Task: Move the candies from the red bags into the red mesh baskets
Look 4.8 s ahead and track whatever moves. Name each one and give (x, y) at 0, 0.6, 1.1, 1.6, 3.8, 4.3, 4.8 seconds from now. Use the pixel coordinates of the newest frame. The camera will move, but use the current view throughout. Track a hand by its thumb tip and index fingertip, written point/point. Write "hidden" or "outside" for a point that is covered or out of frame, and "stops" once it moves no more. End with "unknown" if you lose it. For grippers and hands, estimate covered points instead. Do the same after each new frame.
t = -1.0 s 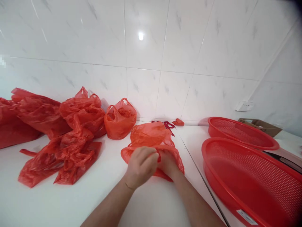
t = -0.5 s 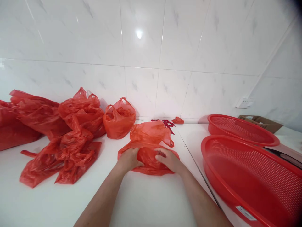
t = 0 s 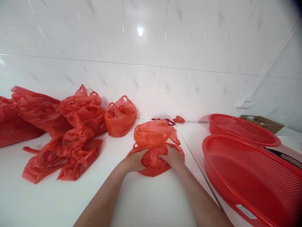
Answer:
red plastic bag: (155, 159) (157, 158) (156, 155) (151, 155) (147, 150) stops
small red mesh basket: (243, 132) (243, 132) (243, 132) (243, 132) (243, 132) (224, 128) (210, 125)
right hand: (160, 156)/(164, 148) (165, 150)/(165, 150) (167, 147)/(165, 149) (166, 140)/(172, 132) (191, 108)/(197, 105) unknown

